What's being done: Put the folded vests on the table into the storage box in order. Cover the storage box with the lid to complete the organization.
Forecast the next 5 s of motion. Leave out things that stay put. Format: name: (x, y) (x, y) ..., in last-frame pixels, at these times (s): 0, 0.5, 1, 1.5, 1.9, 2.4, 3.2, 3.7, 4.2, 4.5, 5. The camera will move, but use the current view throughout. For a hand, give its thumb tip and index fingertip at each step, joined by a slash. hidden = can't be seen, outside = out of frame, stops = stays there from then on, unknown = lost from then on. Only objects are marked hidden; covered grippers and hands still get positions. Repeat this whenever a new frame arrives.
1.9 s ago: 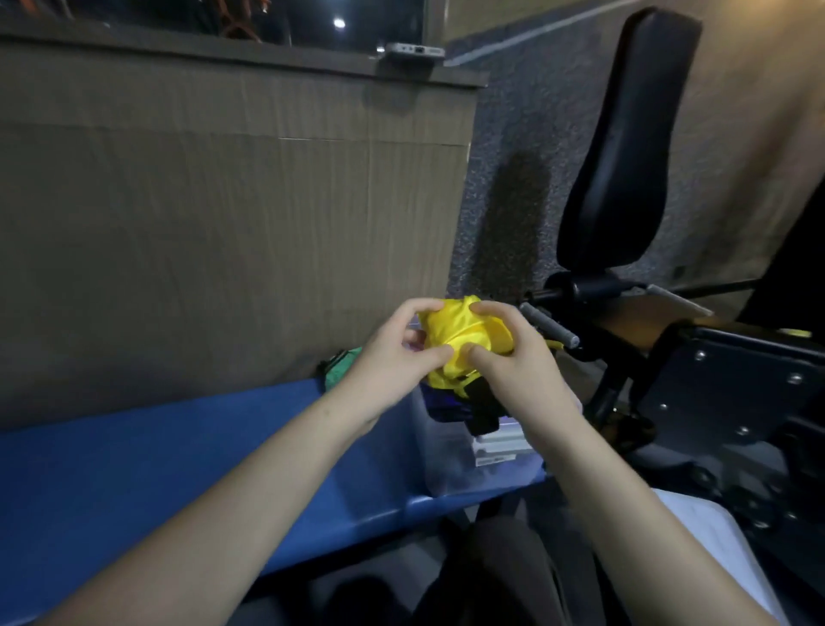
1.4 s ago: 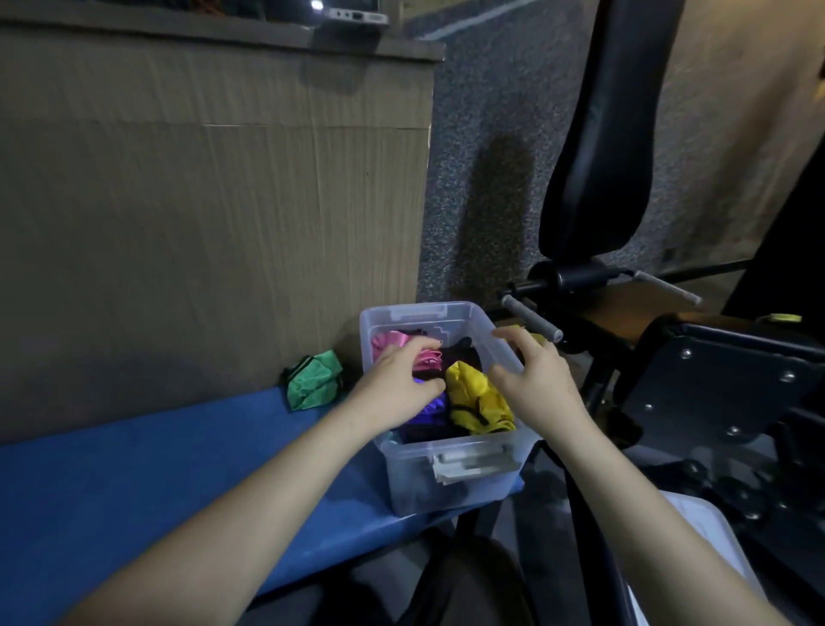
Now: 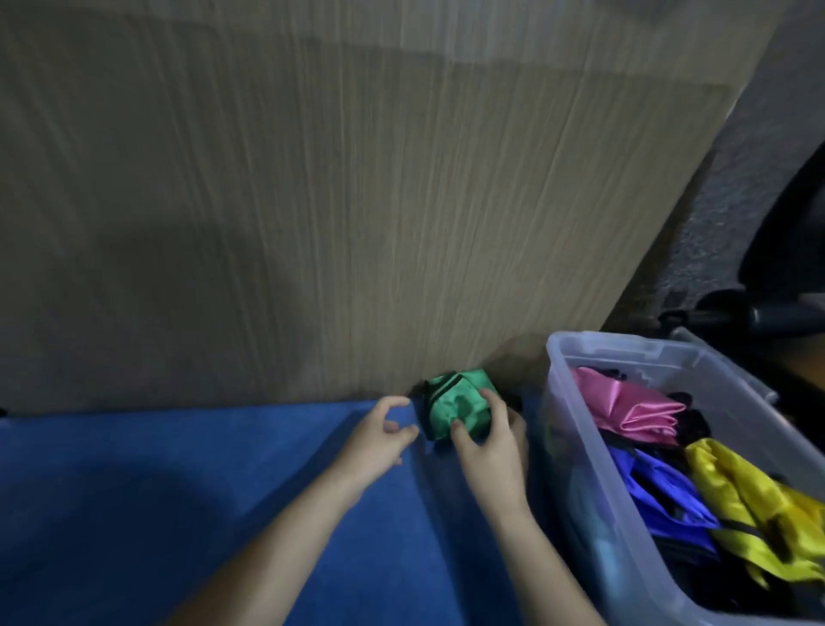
folded green vest: (458, 403) (452, 405) (438, 446) (614, 403) (730, 372) (681, 437) (664, 438) stops
left hand: (415, 428)/(413, 407) (440, 408)/(440, 383) (422, 458)/(430, 416) (612, 441)/(624, 371) (777, 403)/(770, 329) (736, 458)/(755, 401) outside outside outside outside outside
right hand: (452, 429)/(479, 394) (441, 413)/(465, 384) (435, 472)/(458, 420) (669, 475)/(684, 376) (797, 413)/(819, 348) (793, 450)/(803, 388) outside outside outside outside outside

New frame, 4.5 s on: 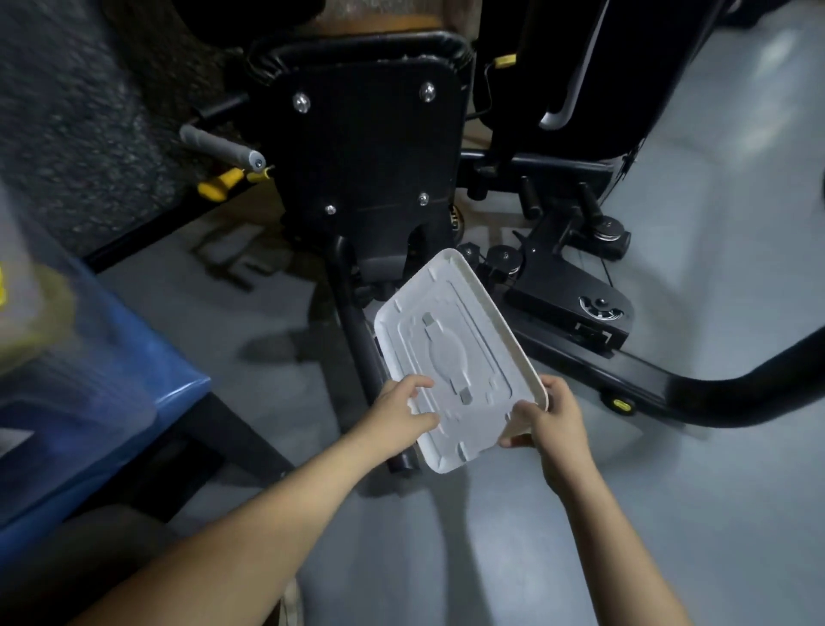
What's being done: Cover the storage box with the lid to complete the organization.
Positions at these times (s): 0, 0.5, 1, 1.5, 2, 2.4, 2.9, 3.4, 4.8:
white box lid with grey handle: (454, 360) (468, 373) (433, 410) (381, 398) outside outside outside outside outside
left hand: (434, 415)/(436, 384) (402, 365)/(354, 312) (255, 360)/(279, 345) (123, 350)/(143, 294) unknown
right hand: (525, 413)/(525, 388) (571, 457)/(565, 435) (575, 496)/(572, 477) (565, 602)/(612, 517) unknown

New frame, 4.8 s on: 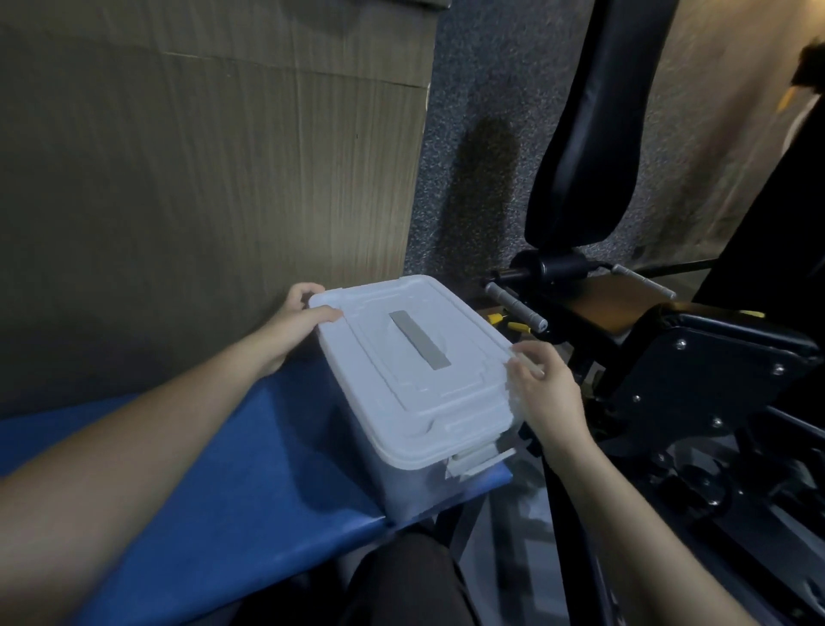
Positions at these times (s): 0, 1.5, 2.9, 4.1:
white box lid with grey handle: (419, 359) (87, 406) (46, 431) (89, 408)
clear plastic storage box: (419, 432) (55, 518) (57, 546) hidden
left hand: (340, 315)/(328, 293) outside outside unknown
right hand: (516, 356)/(510, 350) (216, 367)/(250, 384) (150, 385)/(182, 341) (146, 409)/(152, 379)

